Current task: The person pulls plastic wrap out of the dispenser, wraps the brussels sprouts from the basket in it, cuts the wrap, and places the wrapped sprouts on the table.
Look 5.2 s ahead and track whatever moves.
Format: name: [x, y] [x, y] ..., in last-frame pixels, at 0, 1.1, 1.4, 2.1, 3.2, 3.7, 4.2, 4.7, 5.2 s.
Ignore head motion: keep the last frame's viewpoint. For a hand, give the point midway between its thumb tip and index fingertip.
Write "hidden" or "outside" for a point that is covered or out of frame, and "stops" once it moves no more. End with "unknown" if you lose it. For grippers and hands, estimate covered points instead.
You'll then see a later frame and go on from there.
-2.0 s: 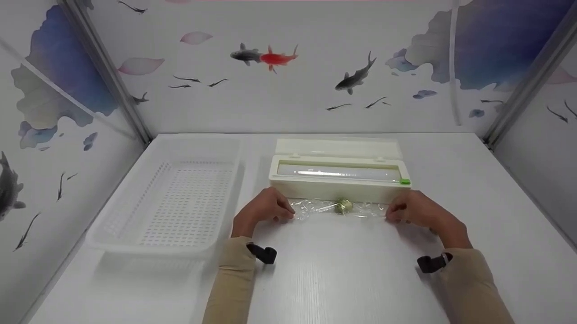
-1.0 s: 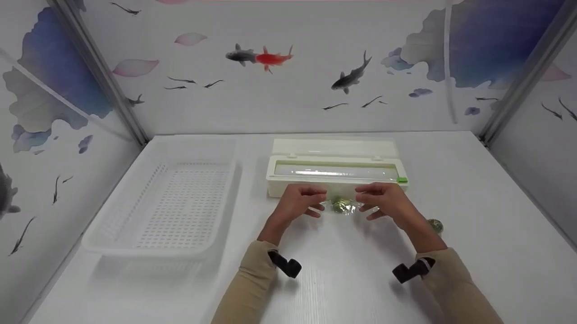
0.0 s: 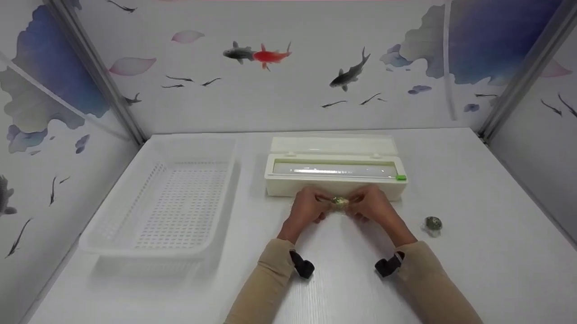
brussels sprout in plastic wrap: [339, 202] [339, 208] [338, 207] [343, 208] [340, 232] stops
left hand: [337, 204] [338, 207] [337, 209] [343, 211] [343, 227] [342, 227] [339, 227] [338, 226] [335, 233]
right hand: [350, 206] [346, 210] [344, 210] [349, 212] [345, 235] [345, 237] [347, 240] [341, 237] [341, 235]

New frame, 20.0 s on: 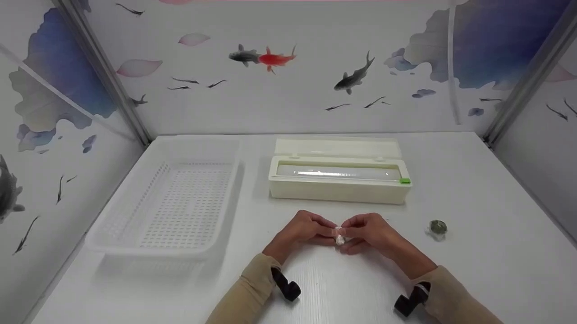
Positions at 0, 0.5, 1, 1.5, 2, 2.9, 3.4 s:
brussels sprout in plastic wrap: [340, 237] [340, 235] [341, 235] [338, 228] [340, 228] [353, 225] [379, 223]
left hand: [341, 229] [340, 230] [341, 231] [340, 222] [345, 229] [354, 219] [379, 226]
right hand: [343, 232] [344, 235] [345, 235] [345, 227] [344, 223] [357, 216] [382, 222]

